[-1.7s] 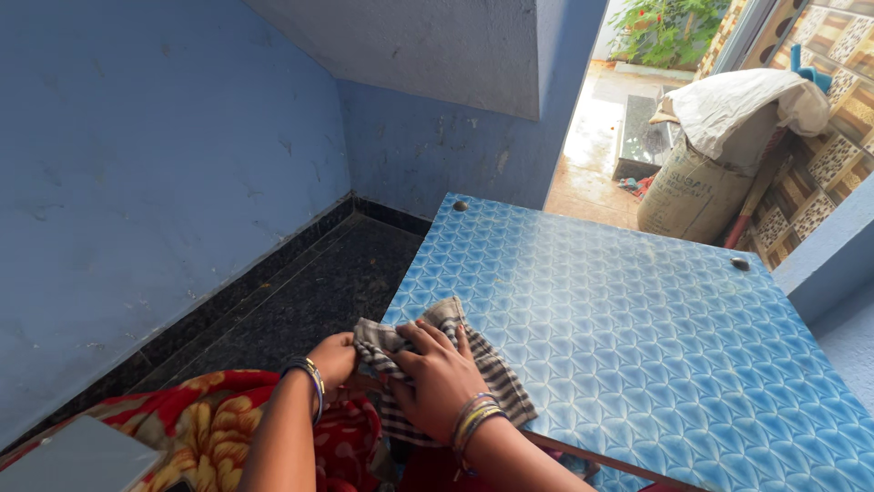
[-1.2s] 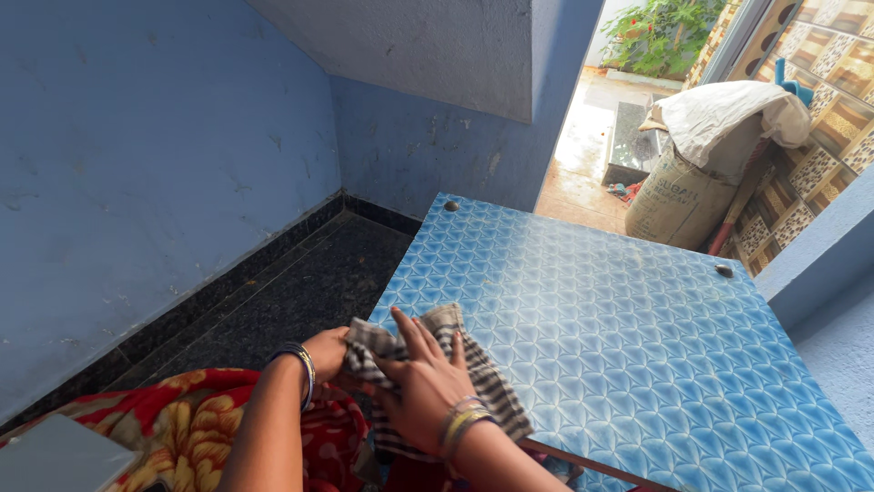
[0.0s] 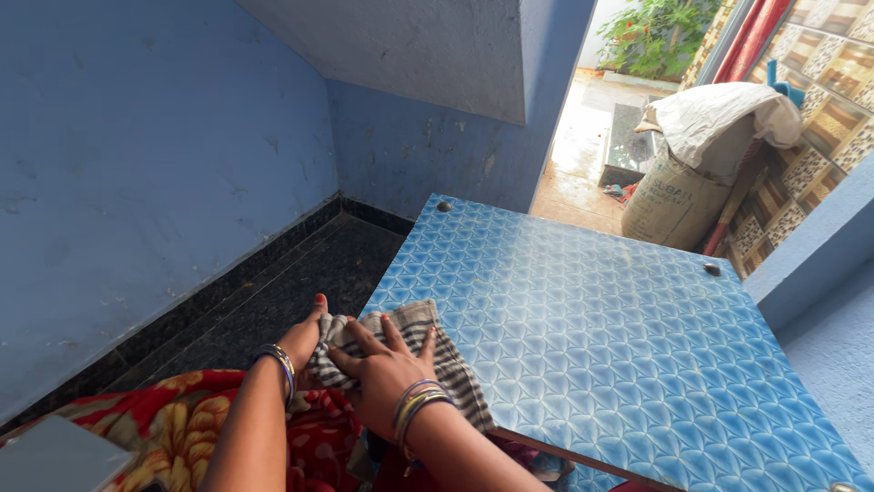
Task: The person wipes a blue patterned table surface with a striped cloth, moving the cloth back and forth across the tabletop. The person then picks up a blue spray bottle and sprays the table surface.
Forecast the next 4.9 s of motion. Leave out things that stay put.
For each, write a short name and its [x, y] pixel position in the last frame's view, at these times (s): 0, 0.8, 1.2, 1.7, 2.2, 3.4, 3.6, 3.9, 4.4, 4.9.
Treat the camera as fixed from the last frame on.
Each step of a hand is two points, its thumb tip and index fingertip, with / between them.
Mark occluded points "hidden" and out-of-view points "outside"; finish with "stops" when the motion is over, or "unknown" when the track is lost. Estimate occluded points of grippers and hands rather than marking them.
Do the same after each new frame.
striped checked cloth: [402, 369] [413, 384] [401, 374] [468, 382] [440, 316] [617, 348] [506, 337] [464, 367] [715, 411] [756, 397]
left hand: [318, 297]/[334, 336] [317, 287]/[346, 320] [316, 283]/[341, 319] [381, 323]/[357, 318] [372, 322]/[360, 328] [377, 320]/[362, 310] [376, 320]/[363, 311] [376, 319]/[365, 310] [381, 322]/[361, 308] [436, 326]/[414, 295]
right hand: [356, 405]/[328, 356] [362, 405]/[355, 362] [359, 373]/[347, 340] [427, 391]/[406, 358] [391, 319]/[395, 289] [557, 323]/[577, 287] [450, 317]/[467, 280] [404, 367]/[415, 323] [636, 383]/[663, 343] [678, 356]/[718, 336]

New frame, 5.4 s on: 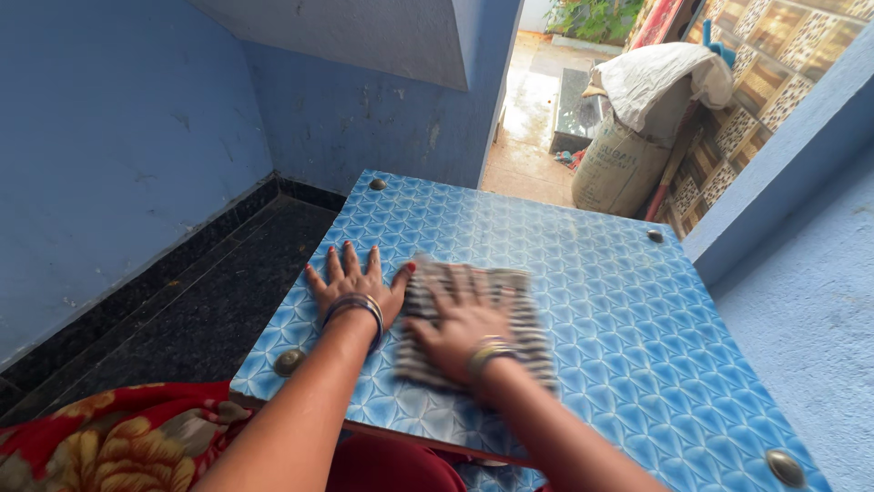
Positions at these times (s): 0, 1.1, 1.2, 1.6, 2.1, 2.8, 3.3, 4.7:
striped checked cloth: [472, 325] [669, 260] [672, 261] [686, 252] [652, 241] [551, 230] [386, 214] [389, 201]
left hand: [410, 267]/[372, 245] [367, 226]/[332, 210] [364, 224]/[332, 209] [364, 222]/[334, 207] [361, 221]/[335, 207] [358, 221]/[333, 209] [346, 194]/[340, 225] [352, 193]/[335, 215]
right hand: [410, 319]/[432, 277] [629, 244]/[650, 226] [633, 243]/[654, 224] [657, 224]/[695, 217] [626, 232]/[634, 212] [505, 206]/[545, 187] [343, 216]/[343, 189] [348, 194]/[354, 171]

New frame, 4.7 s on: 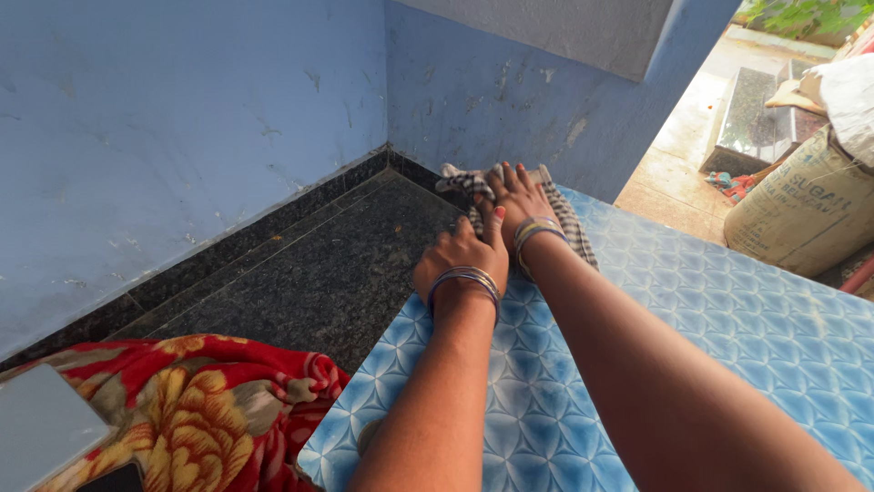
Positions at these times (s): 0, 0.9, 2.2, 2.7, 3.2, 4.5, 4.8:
striped checked cloth: [526, 216] [526, 197] [530, 202] [567, 209] [723, 283] [569, 275] [794, 353]
left hand: [498, 208]/[464, 226] [500, 213]/[469, 233] [502, 216]/[466, 230] [492, 212]/[465, 231] [493, 215]/[464, 232] [493, 223]/[464, 229] [497, 241]/[463, 212]
right hand: [479, 199]/[490, 171] [491, 182]/[498, 161] [488, 189]/[503, 158] [528, 192]/[529, 177] [677, 252]/[679, 234] [522, 256]/[526, 225] [720, 316]/[750, 277]

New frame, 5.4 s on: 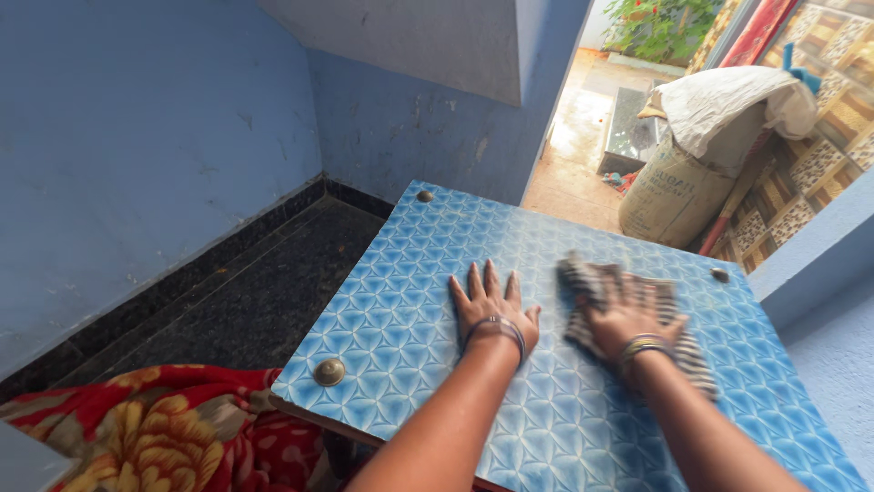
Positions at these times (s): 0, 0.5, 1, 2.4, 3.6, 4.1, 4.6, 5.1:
striped checked cloth: [634, 320] [749, 388] [589, 309] [534, 337] [688, 414] [431, 376] [377, 377] [491, 336]
left hand: [536, 305]/[511, 269] [396, 291]/[367, 256] [390, 289]/[364, 250] [359, 322]/[325, 292] [327, 333]/[323, 347] [328, 322]/[315, 331] [323, 335]/[335, 355] [320, 320]/[322, 344]
right hand: [580, 302]/[608, 273] [680, 354]/[711, 324] [538, 285]/[574, 262] [490, 317]/[518, 284] [620, 373]/[656, 344] [393, 376]/[398, 321] [347, 388]/[334, 330] [535, 321]/[516, 327]

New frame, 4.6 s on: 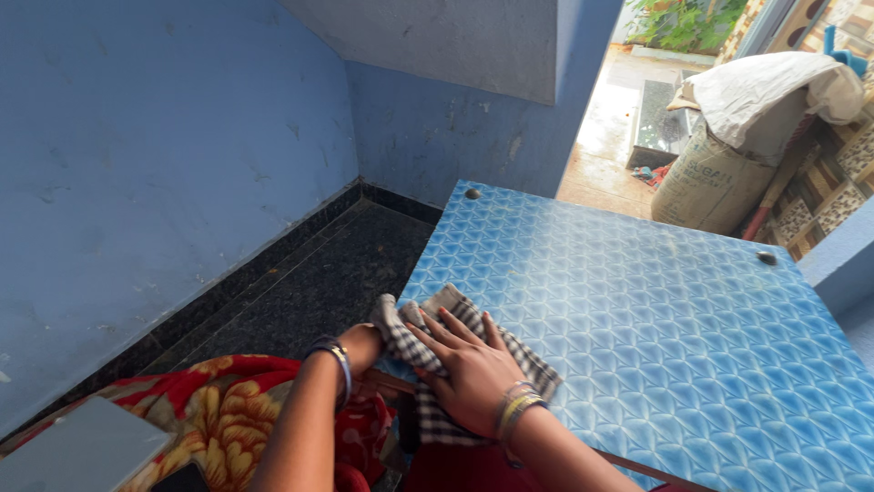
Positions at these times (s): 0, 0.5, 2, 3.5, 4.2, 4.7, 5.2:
striped checked cloth: [457, 362] [564, 328] [475, 358] [538, 379] stops
left hand: [387, 330]/[396, 349] [387, 315]/[385, 339] [389, 313]/[375, 332] outside outside outside outside
right hand: [424, 375]/[408, 322] [596, 312]/[576, 318] [401, 349]/[405, 343] outside outside outside outside

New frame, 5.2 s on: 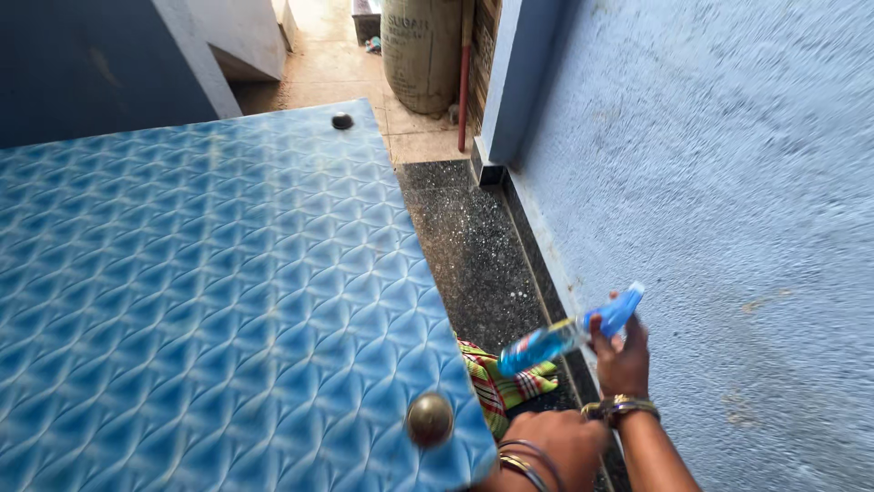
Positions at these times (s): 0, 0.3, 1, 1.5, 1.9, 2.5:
blue spray bottle: [563, 336] [646, 270] [336, 358] [405, 297] [380, 249] [392, 245]
left hand: [589, 458]/[587, 448] [605, 430]/[624, 414] [38, 323]/[23, 279] [128, 287]/[112, 250] [211, 256]/[187, 217] [202, 258]/[180, 221]
right hand: [592, 319]/[613, 298] [687, 229]/[722, 175] [202, 133]/[252, 160] [255, 154]/[301, 188] [263, 150]/[309, 191] [279, 138]/[331, 189]

